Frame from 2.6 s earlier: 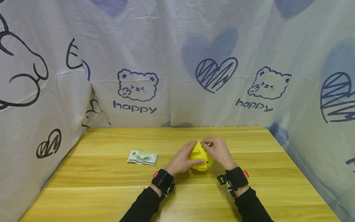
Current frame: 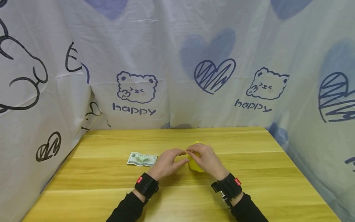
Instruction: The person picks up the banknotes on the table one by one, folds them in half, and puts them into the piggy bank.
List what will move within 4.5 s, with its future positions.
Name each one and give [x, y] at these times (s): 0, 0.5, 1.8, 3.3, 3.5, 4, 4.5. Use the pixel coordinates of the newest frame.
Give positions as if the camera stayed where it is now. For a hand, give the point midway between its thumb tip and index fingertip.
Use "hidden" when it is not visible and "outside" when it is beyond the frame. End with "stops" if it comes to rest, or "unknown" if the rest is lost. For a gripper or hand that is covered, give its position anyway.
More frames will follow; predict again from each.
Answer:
left hand: [186, 154] [180, 155] [165, 152] [147, 154] [145, 153] [143, 155] [143, 155]
right hand: [185, 150] [183, 151] [175, 160] [173, 165] stops

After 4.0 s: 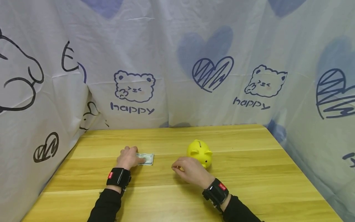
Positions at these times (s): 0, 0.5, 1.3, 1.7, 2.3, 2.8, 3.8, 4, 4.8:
green and white banknote: [145, 158] [143, 159] [144, 162] [148, 159] [154, 157] [160, 158] [166, 158] [165, 160] [168, 163]
left hand: [142, 154] [142, 155] [143, 153] [147, 149] [154, 147] [161, 147] [161, 149] [163, 151] [167, 153]
right hand: [171, 165] [171, 165] [172, 164] [172, 163] [173, 161] [171, 159] [176, 155] stops

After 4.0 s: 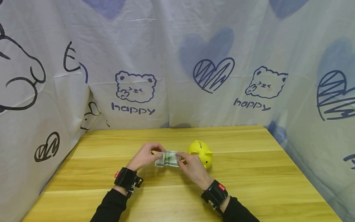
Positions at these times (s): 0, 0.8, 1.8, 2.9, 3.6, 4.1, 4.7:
green and white banknote: [168, 158] [171, 161] [171, 163] [174, 164] [172, 165] [173, 164] [175, 160]
left hand: [164, 152] [168, 153] [170, 155] [172, 158] stops

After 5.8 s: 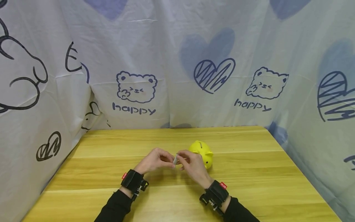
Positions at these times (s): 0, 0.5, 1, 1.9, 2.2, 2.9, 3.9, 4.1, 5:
green and white banknote: [176, 160] [175, 160] [174, 160] [176, 163] [176, 163] [179, 158] [179, 154] stops

